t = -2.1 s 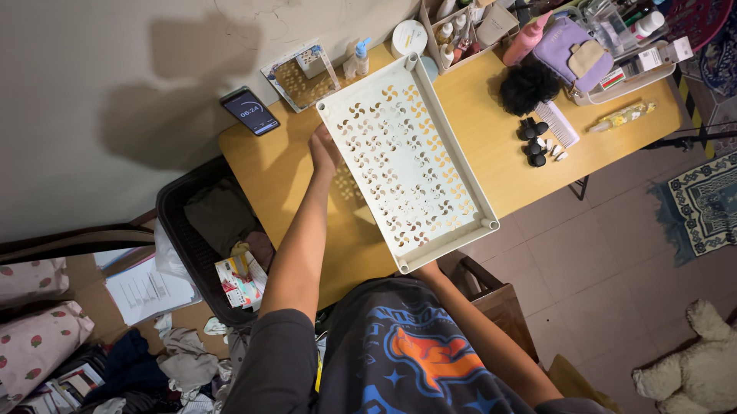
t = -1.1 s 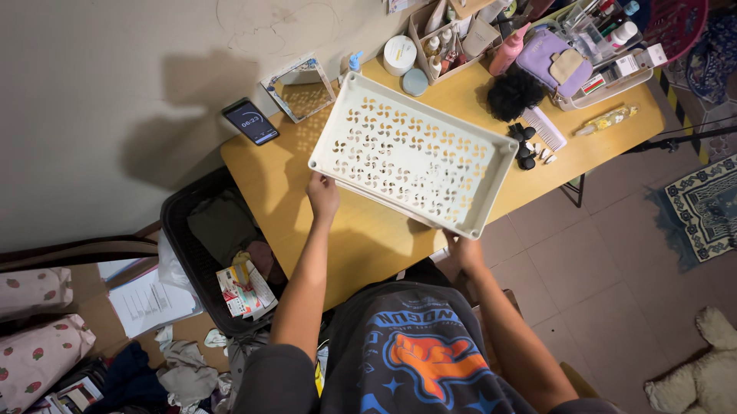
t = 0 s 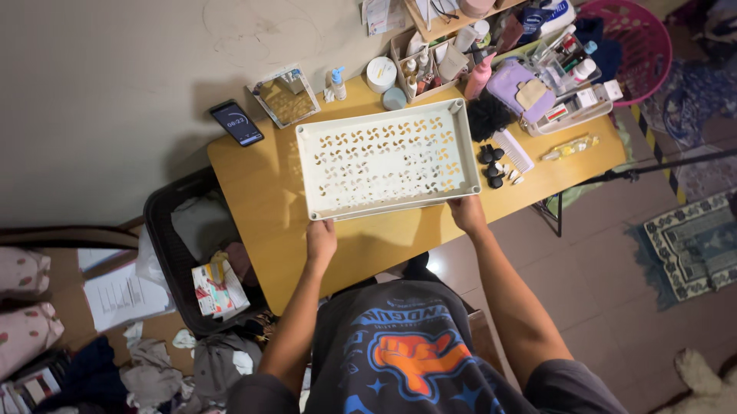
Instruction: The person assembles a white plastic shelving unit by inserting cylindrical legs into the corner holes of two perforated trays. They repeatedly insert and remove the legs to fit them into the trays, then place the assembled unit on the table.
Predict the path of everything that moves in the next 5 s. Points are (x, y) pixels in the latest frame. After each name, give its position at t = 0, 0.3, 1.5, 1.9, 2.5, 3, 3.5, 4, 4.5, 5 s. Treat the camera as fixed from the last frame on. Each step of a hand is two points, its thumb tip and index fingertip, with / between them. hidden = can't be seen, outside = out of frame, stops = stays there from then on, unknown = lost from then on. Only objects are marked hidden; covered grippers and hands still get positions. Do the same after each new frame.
white two-tier plastic shelving unit: (387, 160) (387, 160) (401, 161) (405, 155) (407, 154) (407, 154) (405, 155) (402, 155) (405, 153) (399, 157)
left hand: (329, 216)/(328, 217) (337, 222)/(330, 223) (464, 110)/(444, 116) (464, 109)/(444, 116) (463, 110)/(444, 121) (463, 107)/(445, 118) (462, 109)/(443, 119) (452, 119)/(451, 112) (453, 118)/(452, 113) (449, 121)/(447, 114)
right hand: (448, 197)/(449, 193) (451, 200)/(449, 195) (449, 129)/(447, 117) (451, 127)/(450, 115) (454, 127)/(451, 115) (453, 127)/(450, 114) (450, 130)/(449, 118) (446, 127)/(445, 116) (451, 124)/(448, 115) (446, 131)/(443, 116)

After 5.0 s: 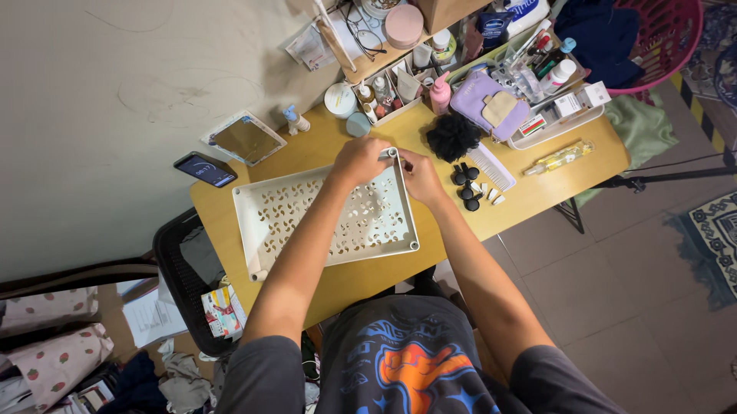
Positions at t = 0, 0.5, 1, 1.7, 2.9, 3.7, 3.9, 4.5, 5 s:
white two-tier plastic shelving unit: (327, 215) (330, 216) (332, 215) (325, 218) (362, 296) (349, 295) (346, 292) (351, 287) (353, 278)
left hand: (391, 162)/(388, 154) (400, 203)/(391, 183) (425, 251)/(418, 243) (415, 248)/(411, 242) (343, 264)/(345, 265) (356, 267)/(345, 273) (365, 260)/(352, 273) (363, 261)/(332, 247) (346, 258)/(324, 243)
right hand: (395, 169)/(391, 153) (433, 223)/(429, 207) (418, 247)/(413, 237) (411, 242)/(409, 235) (376, 277)/(376, 267) (375, 273)/(376, 269) (375, 277)/(375, 268) (365, 279)/(360, 268) (350, 283)/(346, 272)

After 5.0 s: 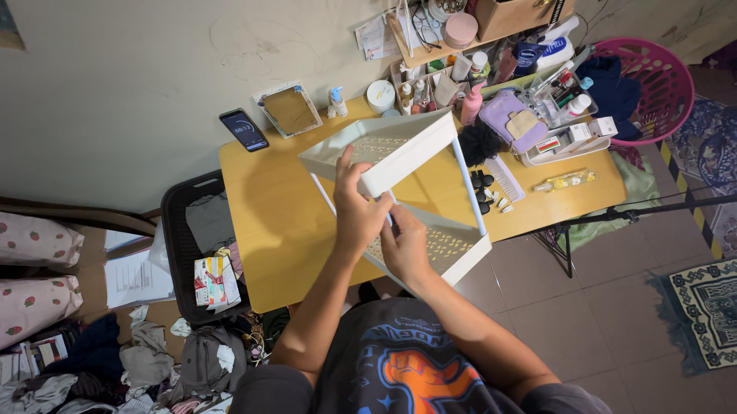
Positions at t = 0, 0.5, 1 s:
white two-tier plastic shelving unit: (400, 193) (389, 205) (384, 192)
left hand: (386, 191)/(372, 170) (363, 189)/(350, 171) (341, 197)/(317, 172)
right hand: (383, 218)/(381, 208) (439, 185)/(455, 173) (428, 172)/(417, 187)

